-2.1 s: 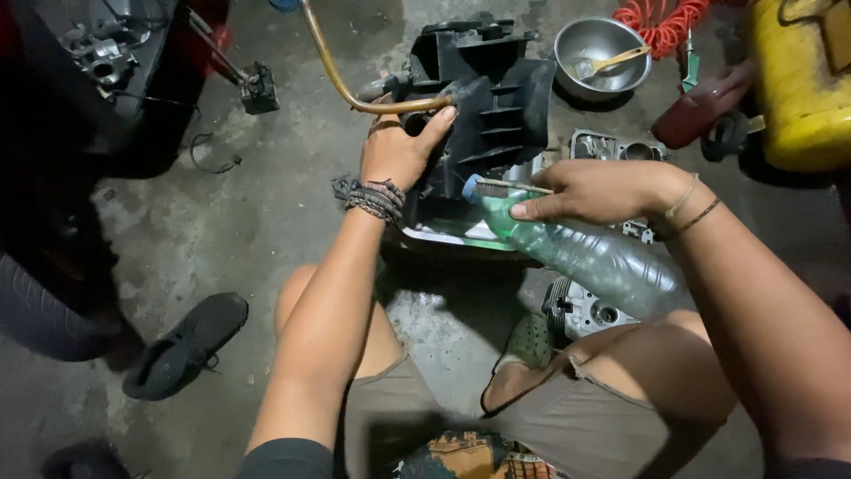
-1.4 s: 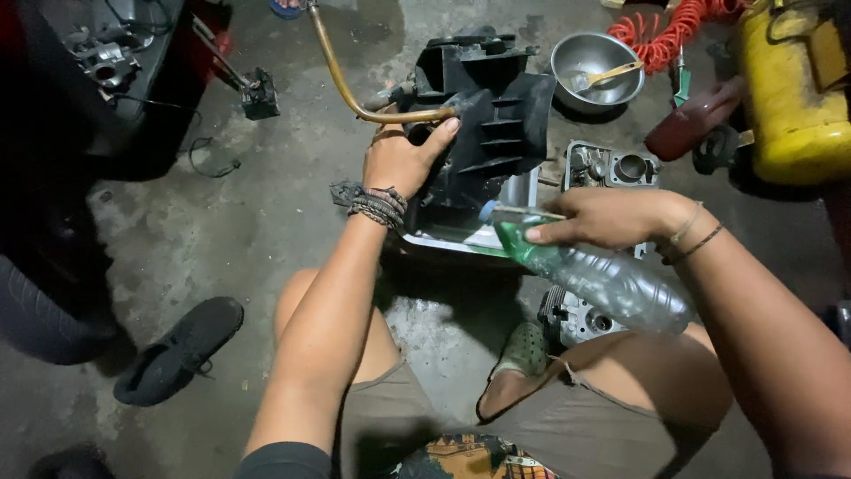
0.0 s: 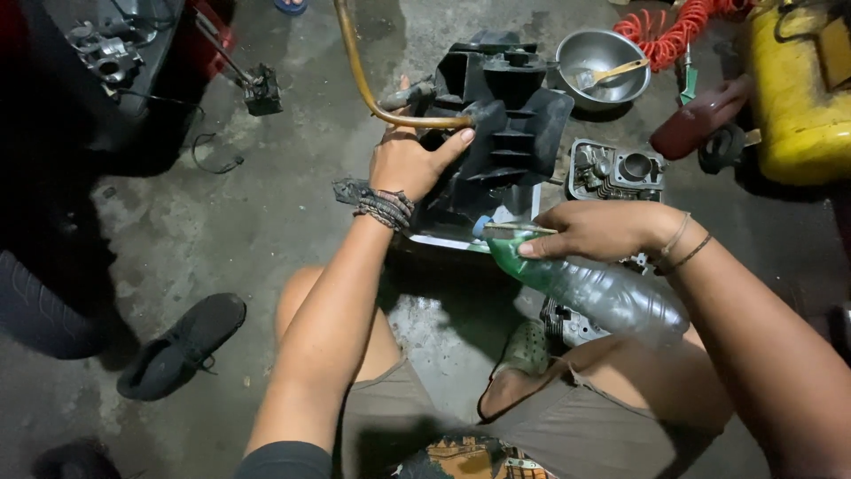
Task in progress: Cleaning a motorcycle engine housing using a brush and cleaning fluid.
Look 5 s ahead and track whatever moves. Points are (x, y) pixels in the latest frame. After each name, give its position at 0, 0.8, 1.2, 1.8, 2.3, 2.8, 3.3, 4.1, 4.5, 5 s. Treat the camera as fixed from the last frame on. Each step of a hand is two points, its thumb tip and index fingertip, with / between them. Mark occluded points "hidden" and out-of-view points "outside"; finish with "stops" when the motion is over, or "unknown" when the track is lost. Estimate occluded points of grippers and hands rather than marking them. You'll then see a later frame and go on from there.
clear plastic bottle with blue cap: (588, 279) (621, 222) (603, 222) (552, 262) (547, 269) stops
cream toothbrush: (521, 229) (705, 191) (625, 220) (562, 243) (580, 185) (515, 195) (490, 218) (499, 211) (485, 220) (523, 192)
left hand: (466, 139)/(438, 142) (461, 135)/(409, 88) (457, 133)/(398, 79) (472, 144)/(416, 114) (460, 147)/(387, 83) (456, 151)/(389, 80) (456, 156)/(398, 79) (458, 160)/(398, 79) (459, 159)/(399, 79) (459, 150)/(394, 77)
right hand: (527, 250)/(555, 254) (650, 204)/(665, 202) (612, 205)/(646, 213) (545, 262)/(560, 254) (575, 212)/(579, 193) (549, 223)/(526, 192) (531, 237)/(501, 217) (533, 231)/(512, 208) (522, 239)/(495, 218) (559, 215)/(540, 192)

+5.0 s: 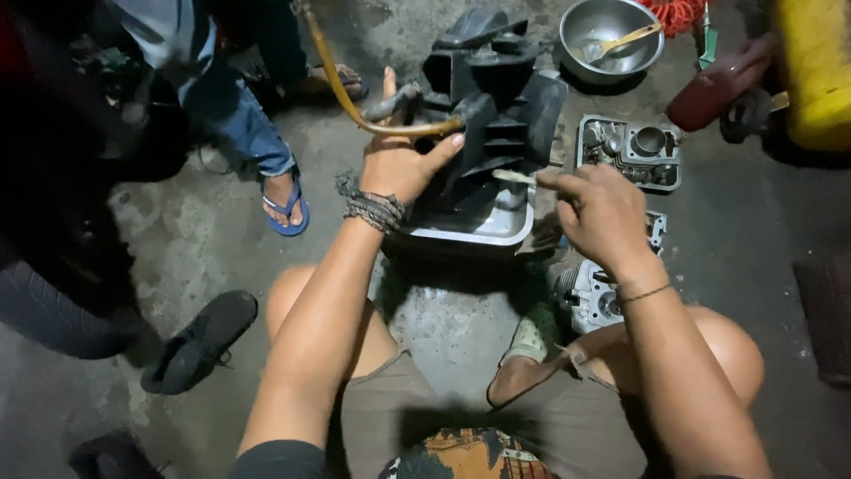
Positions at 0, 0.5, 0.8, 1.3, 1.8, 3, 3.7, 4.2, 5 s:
black plastic airbox housing with amber hose: (487, 120) (484, 115) (481, 111) (479, 106) (456, 97) (458, 96) (482, 118) (484, 113) (496, 125)
cream toothbrush: (529, 180) (525, 173) (520, 168) (520, 176) (538, 160) (568, 127) (537, 163) (525, 168) (511, 198)
left hand: (458, 141)/(385, 70) (455, 135)/(381, 67) (456, 132)/(380, 66) (454, 125)/(371, 64) (415, 93)/(377, 92) (405, 99)/(392, 99) (463, 102)/(403, 91) (467, 105)/(406, 96) (460, 132)/(403, 73)
right hand: (568, 202)/(547, 179) (543, 199)/(534, 172) (542, 191)/(527, 163) (527, 206)/(527, 175) (553, 196)/(539, 161) (604, 154)/(598, 126) (556, 186)/(556, 164) (552, 180)/(550, 171) (548, 210)/(541, 189)

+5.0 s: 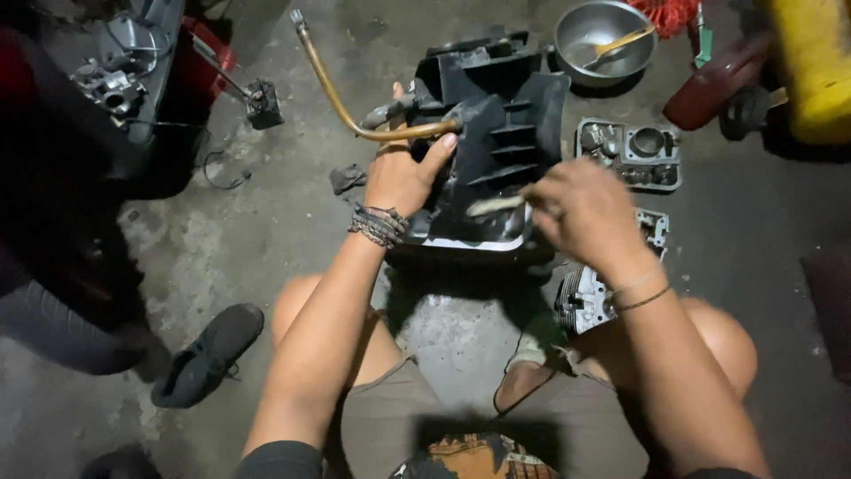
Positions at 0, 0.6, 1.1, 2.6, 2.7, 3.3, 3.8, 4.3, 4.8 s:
cream toothbrush: (505, 204) (486, 189) (490, 178) (531, 189) (529, 192) (524, 217) (520, 222) (526, 216) (496, 216)
left hand: (452, 142)/(395, 86) (455, 145)/(399, 92) (465, 149)/(400, 95) (468, 136)/(398, 97) (468, 137)/(398, 96) (467, 146)/(402, 97) stops
right hand: (541, 215)/(534, 195) (520, 196)/(514, 185) (518, 173)/(523, 173) (544, 243)/(533, 196) (539, 255)/(525, 199) (515, 224)/(510, 202) (526, 245)/(515, 231) (517, 210)/(513, 199) (497, 223)/(489, 207)

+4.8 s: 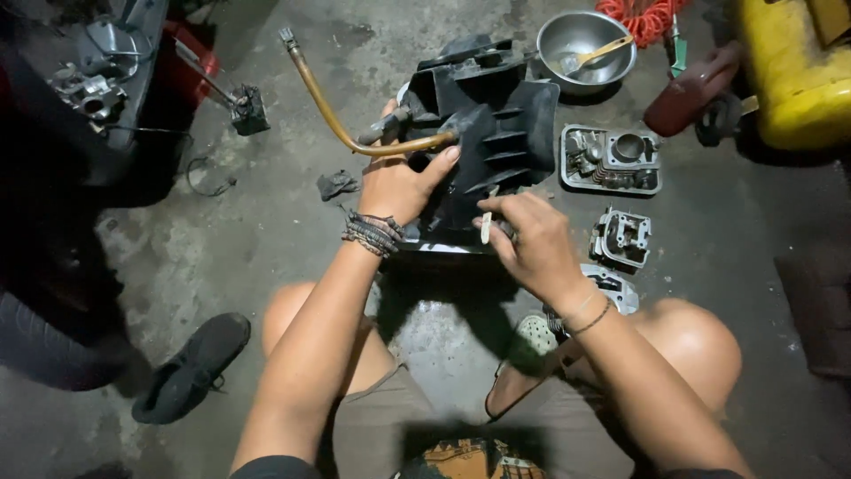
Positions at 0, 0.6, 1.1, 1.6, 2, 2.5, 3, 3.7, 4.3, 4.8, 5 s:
cream toothbrush: (488, 218) (558, 170) (564, 163) (567, 159) (605, 146) (588, 118) (586, 113) (584, 99) (592, 85) (604, 105) (599, 115)
right hand: (489, 225)/(481, 209) (545, 171)/(545, 164) (552, 157)/(549, 156) (557, 153)/(557, 153) (598, 143)/(592, 140) (584, 116)/(578, 114) (587, 105)/(576, 104) (582, 94)/(576, 89) (581, 85)/(575, 81) (603, 107)/(590, 106) (593, 113)/(583, 111)

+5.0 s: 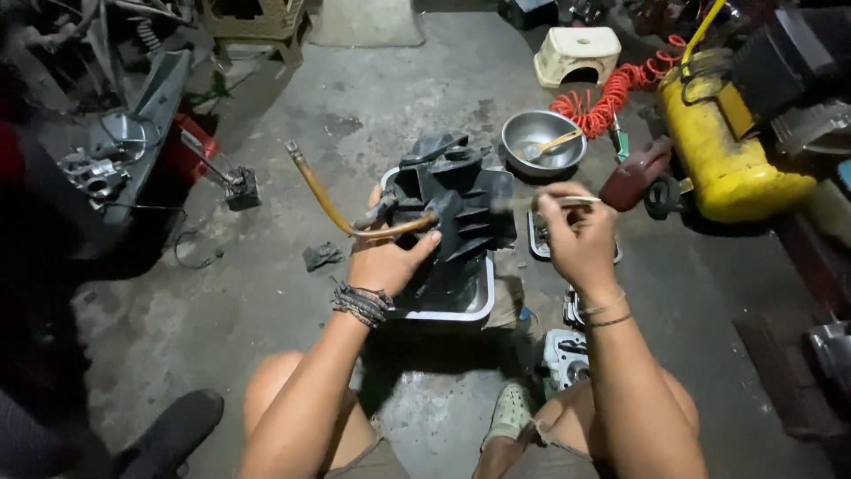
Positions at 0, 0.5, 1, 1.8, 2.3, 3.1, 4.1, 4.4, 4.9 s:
cream toothbrush: (551, 201) (543, 204) (543, 197) (543, 181) (538, 194) (476, 265) (505, 289) (468, 297) (471, 305)
left hand: (443, 233)/(377, 182) (443, 241)/(384, 183) (439, 243)/(386, 185) (439, 248)/(383, 185) (443, 245)/(385, 183) (439, 229)/(373, 175) (432, 206)/(368, 200) (443, 229)/(374, 181) (431, 228)/(372, 185)
right hand: (545, 200)/(537, 198) (542, 201)/(534, 198) (539, 190)/(538, 190) (544, 174)/(544, 176) (531, 193)/(535, 194) (489, 280)/(476, 267) (494, 287)/(488, 280) (460, 300)/(452, 295) (462, 309)/(462, 299)

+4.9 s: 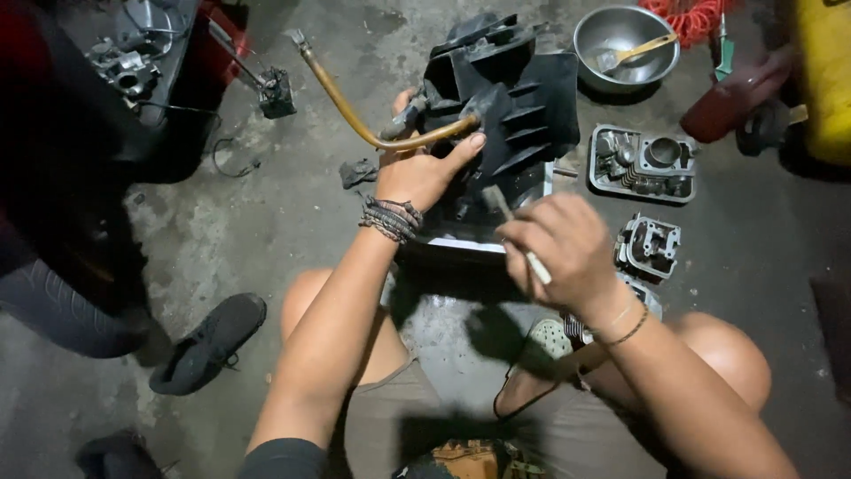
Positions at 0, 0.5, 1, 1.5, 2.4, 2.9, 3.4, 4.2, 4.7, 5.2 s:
cream toothbrush: (517, 236) (479, 214) (511, 193) (500, 183) (508, 151) (518, 153) (509, 155) (474, 163) (483, 186) (513, 134)
left hand: (478, 144)/(414, 88) (480, 113)/(408, 104) (481, 107)/(412, 112) (470, 134)/(450, 109) (471, 140)/(451, 109) (469, 107)/(409, 96) (422, 105)/(412, 102) (419, 104)/(409, 94) (417, 103)/(407, 96) (426, 109)/(409, 96)
right hand: (506, 240)/(507, 228) (507, 248)/(488, 239) (536, 206)/(517, 204) (529, 189)/(509, 174) (515, 161)/(510, 147) (527, 159)/(521, 144) (544, 167)/(535, 149) (511, 200)/(491, 164) (535, 218)/(496, 186) (554, 178)/(525, 135)

